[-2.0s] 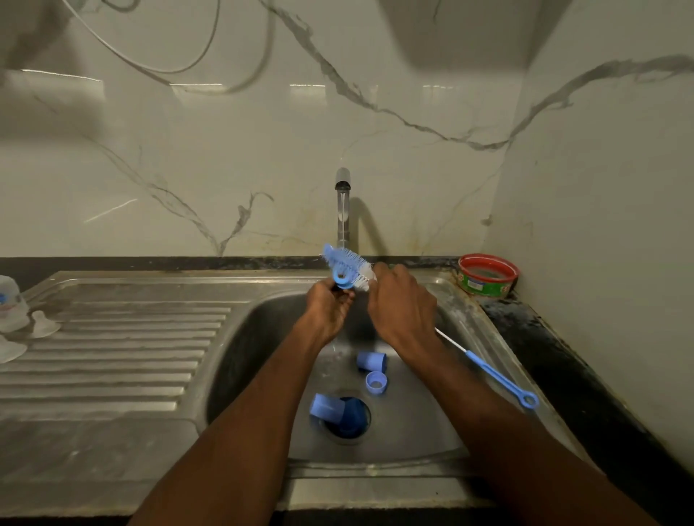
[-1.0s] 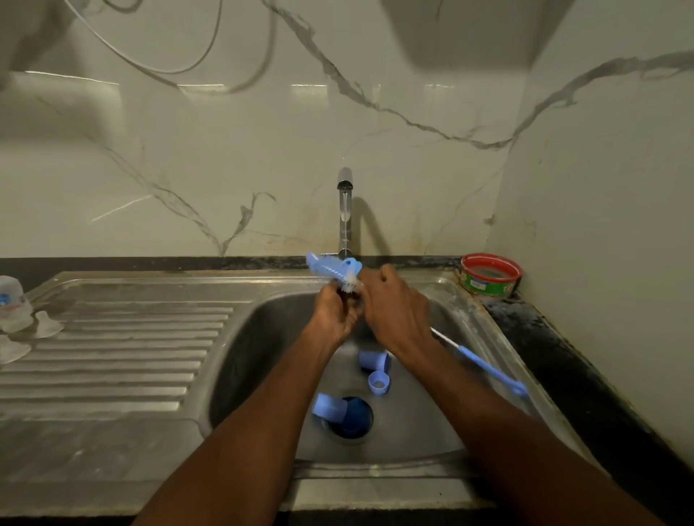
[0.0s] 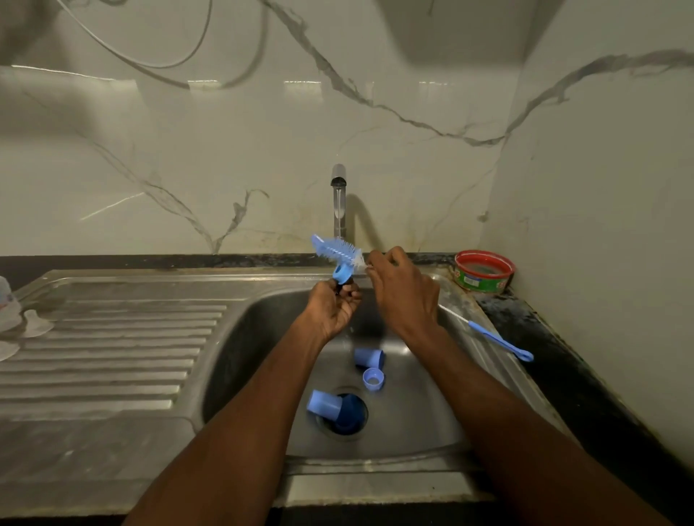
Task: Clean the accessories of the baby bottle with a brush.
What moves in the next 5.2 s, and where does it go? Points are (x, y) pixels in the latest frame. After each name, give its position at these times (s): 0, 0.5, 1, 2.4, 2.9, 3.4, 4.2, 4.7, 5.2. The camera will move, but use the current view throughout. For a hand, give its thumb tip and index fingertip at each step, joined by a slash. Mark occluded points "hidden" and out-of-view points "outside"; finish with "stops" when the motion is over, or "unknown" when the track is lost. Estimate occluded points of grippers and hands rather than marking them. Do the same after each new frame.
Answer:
blue and white bottle brush: (345, 254) (351, 258) (375, 265) (365, 283) (363, 284) (368, 296) (366, 284) (368, 280) (365, 288)
sky-blue bottle collar ring: (343, 272) (344, 268) (346, 263) (340, 275) (318, 273) (335, 284) (341, 280) (343, 281) (339, 275)
left hand: (338, 282)/(350, 275) (343, 267)/(349, 269) (339, 265)/(349, 263) (337, 264)/(346, 271) (308, 261)/(328, 271) (326, 272)/(342, 282) (333, 268)/(348, 279) stops
right hand: (372, 269)/(372, 257) (377, 275)/(379, 261) (399, 280)/(400, 267) (376, 291)/(389, 273) (382, 301)/(381, 269) (382, 302)/(381, 273) (384, 285)/(381, 274) (387, 282)/(385, 271) (378, 290)/(380, 281)

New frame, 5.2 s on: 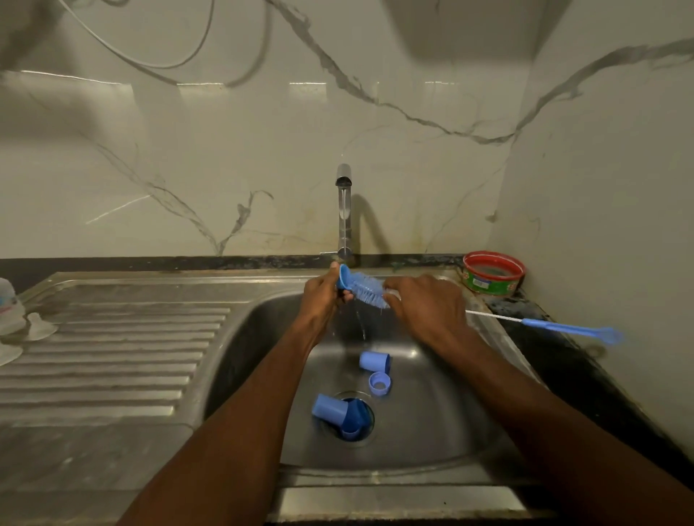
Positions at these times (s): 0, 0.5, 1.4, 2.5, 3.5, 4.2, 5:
blue and white bottle brush: (371, 291) (368, 299) (365, 280) (360, 289) (374, 291) (388, 319) (368, 324)
sky-blue bottle collar ring: (344, 278) (346, 289) (342, 281) (337, 280) (350, 277) (346, 305) (324, 329)
left hand: (336, 267)/(351, 280) (340, 273)/(351, 287) (331, 267)/(349, 280) (327, 265)/(344, 277) (346, 267)/(355, 276) (356, 310)/(347, 297) (332, 340)/(320, 332)
right hand: (384, 293)/(386, 283) (380, 298)/(381, 286) (374, 278)/(378, 269) (370, 290)/(374, 281) (384, 293)/(389, 286) (407, 319)/(408, 313) (386, 325)/(390, 320)

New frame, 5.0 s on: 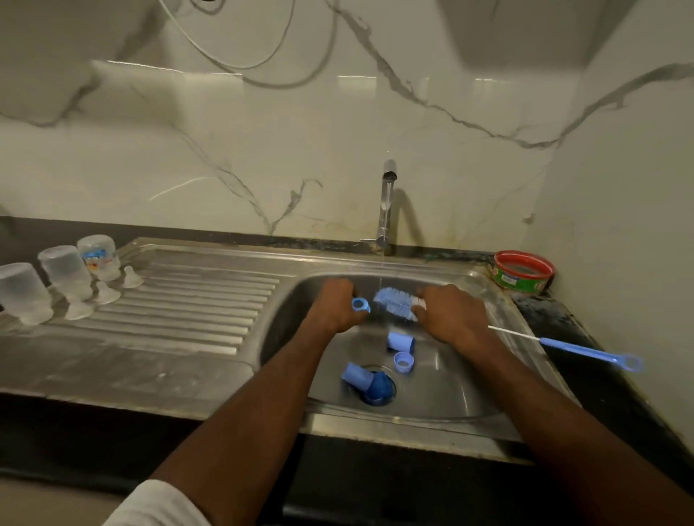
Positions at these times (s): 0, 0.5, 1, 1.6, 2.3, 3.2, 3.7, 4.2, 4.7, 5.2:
blue and white bottle brush: (399, 304) (207, 265) (131, 280) (206, 256) (404, 330) (409, 306) (418, 300) (403, 268) (401, 264) (387, 260)
sky-blue bottle collar ring: (360, 305) (177, 288) (114, 306) (117, 308) stops
periwinkle bottle collar ring: (403, 361) (403, 361) (403, 361) (403, 361) (403, 361) (403, 361) (392, 316) (381, 270) (387, 261) (381, 265)
left hand: (366, 315)/(356, 307) (184, 293)/(176, 280) (121, 308)/(115, 291) (180, 273)/(176, 259) (374, 362)/(378, 347) (377, 325)/(377, 317) (395, 335)/(390, 334) (378, 275)/(383, 271) (379, 260)/(388, 263) (379, 263)/(385, 267)
right hand: (415, 306)/(419, 302) (222, 267)/(227, 256) (153, 282)/(156, 276) (220, 264)/(229, 254) (429, 334)/(427, 332) (426, 316)/(428, 308) (431, 308)/(434, 300) (415, 280)/(424, 271) (419, 282)/(424, 271) (408, 276)/(410, 269)

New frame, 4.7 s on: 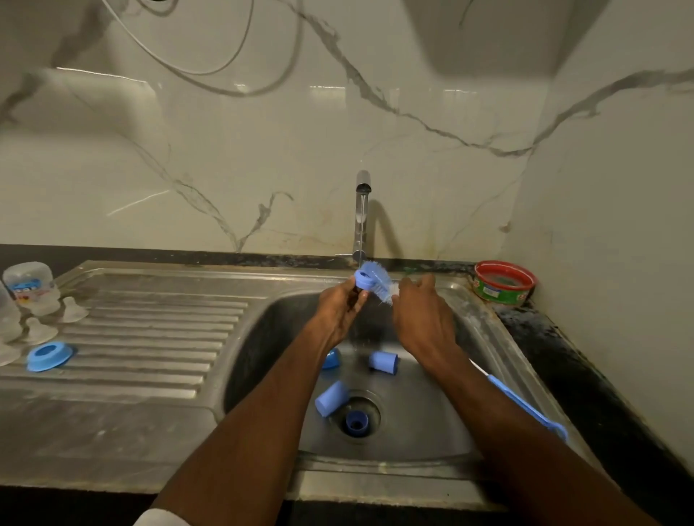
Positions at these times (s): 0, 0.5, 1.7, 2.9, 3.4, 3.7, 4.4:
blue and white bottle brush: (380, 282) (364, 278) (363, 259) (371, 266) (366, 273) (375, 260) (382, 282)
periwinkle bottle collar ring: (364, 279) (358, 283) (354, 268) (372, 286) (349, 272) (373, 277) (350, 268)
left hand: (356, 278)/(365, 280) (356, 281)/(362, 285) (352, 270)/(357, 271) (366, 278)/(376, 279) (348, 271)/(353, 272) (367, 276)/(375, 279) (356, 266)/(355, 263)
right hand: (399, 301)/(404, 288) (388, 295)/(389, 287) (387, 282)/(390, 269) (389, 276)/(399, 274) (388, 285)/(394, 280) (399, 279)/(405, 270) (403, 288)/(412, 284)

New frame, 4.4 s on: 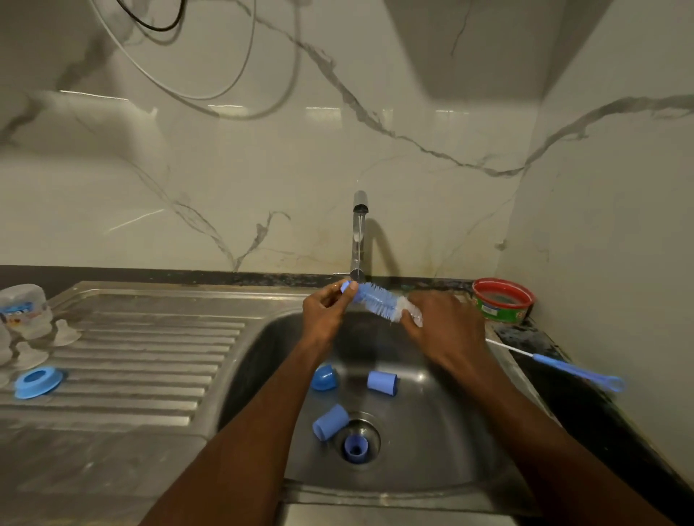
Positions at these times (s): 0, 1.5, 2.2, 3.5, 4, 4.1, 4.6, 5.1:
blue and white bottle brush: (381, 302) (387, 303) (378, 315) (374, 309) (384, 299) (388, 302) (384, 313) (377, 304)
periwinkle bottle collar ring: (348, 287) (362, 305) (354, 305) (354, 297) (357, 300) (361, 300) (360, 301) (354, 298)
left hand: (354, 286)/(353, 283) (356, 299)/(363, 309) (349, 294)/(356, 305) (350, 286)/(354, 294) (351, 289)/(361, 297) (356, 290)/(366, 297) (353, 290)/(362, 299) (351, 287)/(360, 294)
right hand: (402, 308)/(411, 304) (405, 300)/(416, 294) (379, 329)/(403, 322) (389, 307)/(398, 306) (398, 294)/(408, 297) (403, 300)/(417, 304) (398, 315)/(409, 316) (387, 303)/(396, 301)

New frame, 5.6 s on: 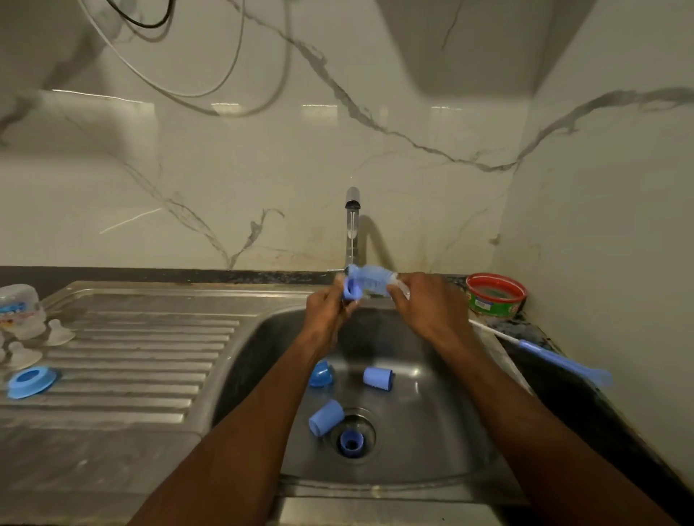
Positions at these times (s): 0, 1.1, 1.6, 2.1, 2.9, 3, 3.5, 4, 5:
blue and white bottle brush: (376, 280) (374, 295) (378, 291) (383, 301) (389, 313) (391, 314) (386, 356) (261, 305) (176, 313)
periwinkle bottle collar ring: (352, 289) (350, 290) (355, 290) (356, 301) (356, 313) (360, 312) (336, 362) (223, 325) (71, 357)
left hand: (340, 277)/(352, 288) (345, 282)/(353, 286) (349, 281)/(357, 289) (344, 285)/(361, 299) (364, 320)/(356, 302) (369, 318)/(361, 303) (342, 361)/(334, 351) (235, 329)/(228, 322) (119, 325)/(111, 311)
right hand: (390, 281)/(402, 283) (387, 296)/(397, 291) (391, 289)/(405, 289) (399, 301)/(412, 305) (408, 326)/(410, 316) (409, 323)/(412, 316) (393, 356)/(403, 343) (276, 310)/(282, 311) (188, 311)/(204, 308)

